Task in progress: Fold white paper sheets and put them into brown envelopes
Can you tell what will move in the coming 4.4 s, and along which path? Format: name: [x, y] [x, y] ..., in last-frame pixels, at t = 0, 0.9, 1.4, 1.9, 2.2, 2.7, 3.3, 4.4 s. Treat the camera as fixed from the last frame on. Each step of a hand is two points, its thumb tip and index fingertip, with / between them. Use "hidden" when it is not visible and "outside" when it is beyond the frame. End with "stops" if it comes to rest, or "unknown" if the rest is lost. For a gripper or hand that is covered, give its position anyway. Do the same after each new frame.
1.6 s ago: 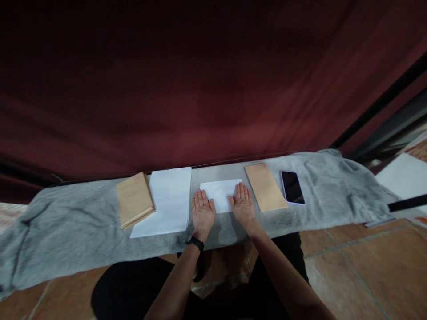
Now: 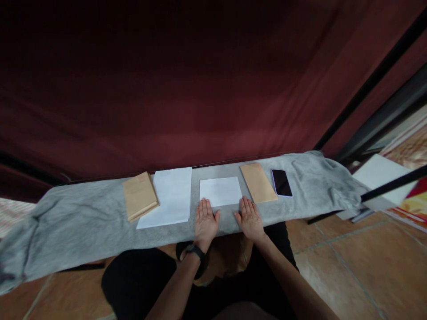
left hand: [217, 212]/[207, 201] [222, 202]/[220, 193] [206, 195]/[200, 188] [207, 193]/[205, 194] [211, 189]/[207, 191] [211, 197]/[207, 189] [205, 202]/[199, 187] [221, 201]/[223, 190]
right hand: [236, 213]/[241, 200] [224, 195]/[223, 187] [226, 187]/[231, 178] [224, 198]/[225, 189] [217, 205]/[217, 192] [236, 193]/[227, 191] [236, 205]/[233, 195] [222, 202]/[222, 191]

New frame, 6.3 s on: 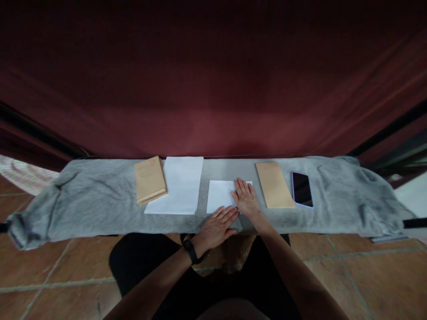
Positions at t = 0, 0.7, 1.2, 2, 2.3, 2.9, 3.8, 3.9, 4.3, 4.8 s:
left hand: [236, 231]/[240, 215] [222, 227]/[218, 208] [239, 215]/[239, 200] [244, 199]/[244, 187] [251, 199]/[253, 189] [237, 195]/[233, 181] [238, 215]/[238, 201] [239, 219]/[239, 202] [240, 224]/[240, 205] [229, 214]/[224, 197]
right hand: [233, 194]/[235, 182] [245, 205]/[251, 191] [238, 223]/[237, 209] [241, 222]/[249, 207] [241, 222]/[248, 207] [241, 222]/[249, 207] [235, 196]/[235, 186] [235, 196]/[235, 186] [236, 197]/[237, 186] [239, 202]/[245, 190]

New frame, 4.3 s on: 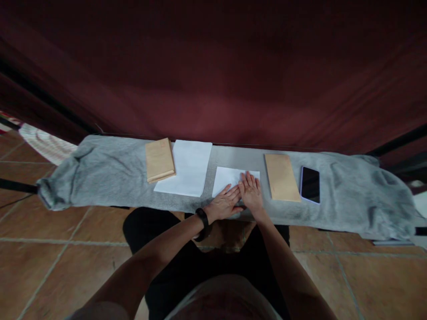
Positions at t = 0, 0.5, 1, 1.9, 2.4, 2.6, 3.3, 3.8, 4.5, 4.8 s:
left hand: [243, 210]/[244, 193] [233, 200]/[229, 184] [240, 192]/[237, 178] [233, 182]/[230, 170] [232, 183]/[233, 172] [233, 184]/[233, 172] [235, 200]/[241, 191] [235, 214]/[241, 201] [235, 214]/[238, 199] [234, 216]/[237, 201]
right hand: [241, 185]/[242, 175] [244, 190]/[251, 179] [247, 198]/[256, 186] [245, 193]/[251, 182] [237, 182]/[239, 173] [239, 181]/[242, 172] [247, 189]/[255, 178] [250, 199]/[259, 186] [248, 210]/[256, 196] [238, 211]/[241, 197]

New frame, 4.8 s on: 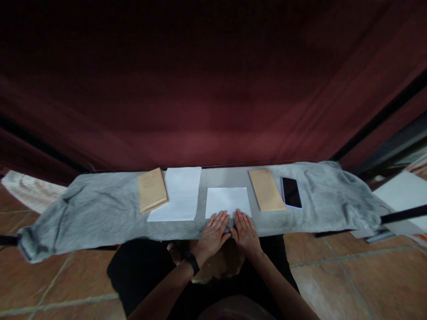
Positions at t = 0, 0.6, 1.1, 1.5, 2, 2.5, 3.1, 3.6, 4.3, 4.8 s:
folded white paper sheet: [228, 202] [227, 202] [228, 202] [229, 202] [229, 197] [235, 204] [230, 211] stops
left hand: [229, 234]/[230, 218] [231, 228]/[229, 213] [231, 207]/[228, 195] [231, 209]/[229, 198] [232, 216]/[237, 204] [227, 224]/[233, 214] [237, 213]/[241, 203] [241, 207]/[242, 197] [226, 206]/[225, 195] [226, 220]/[229, 210]
right hand: [233, 228]/[234, 214] [243, 230]/[247, 214] [247, 222]/[246, 210] [248, 205]/[247, 204] [245, 197]/[245, 202] [244, 211]/[235, 204] [247, 235]/[233, 227] [243, 237]/[233, 224] [242, 237]/[234, 223] [248, 233]/[235, 220]

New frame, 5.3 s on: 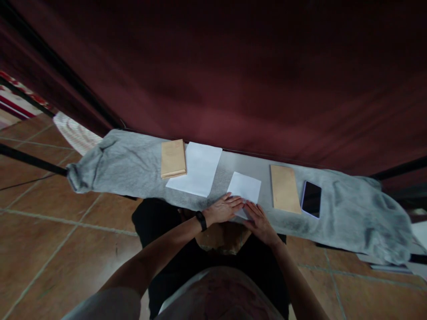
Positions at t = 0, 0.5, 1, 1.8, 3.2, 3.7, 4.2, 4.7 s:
folded white paper sheet: [242, 195] [242, 195] [243, 194] [236, 194] [235, 193] [233, 195] [239, 190] [239, 188]
left hand: [236, 216]/[244, 207] [235, 217]/[241, 209] [233, 213]/[242, 208] [215, 190]/[226, 186] [231, 217]/[236, 204] [227, 213]/[233, 206] [222, 203]/[232, 200] [232, 210]/[238, 197]
right hand: [245, 219]/[243, 205] [239, 197]/[236, 188] [244, 189]/[243, 179] [256, 188]/[255, 183] [276, 188]/[281, 184] [261, 188]/[260, 188] [259, 194]/[258, 198] [243, 197]/[247, 187]

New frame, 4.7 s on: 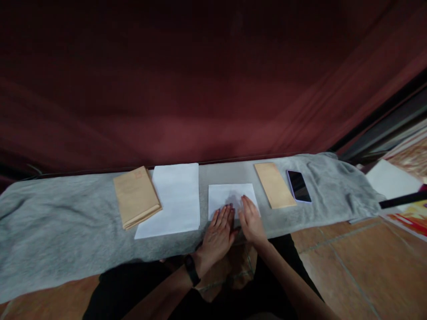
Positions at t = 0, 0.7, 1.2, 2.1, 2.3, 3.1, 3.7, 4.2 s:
left hand: [233, 232]/[235, 213] [228, 229]/[229, 209] [227, 227]/[218, 208] [230, 220]/[230, 201] [229, 218]/[231, 201] [226, 216]/[224, 199] [225, 215]/[220, 199] [224, 215]/[219, 198]
right hand: [241, 212]/[241, 199] [234, 226]/[240, 207] [243, 224]/[252, 208] [238, 219]/[243, 202] [230, 215]/[231, 201] [231, 215]/[234, 199] [235, 214]/[241, 198] [237, 214]/[246, 198]

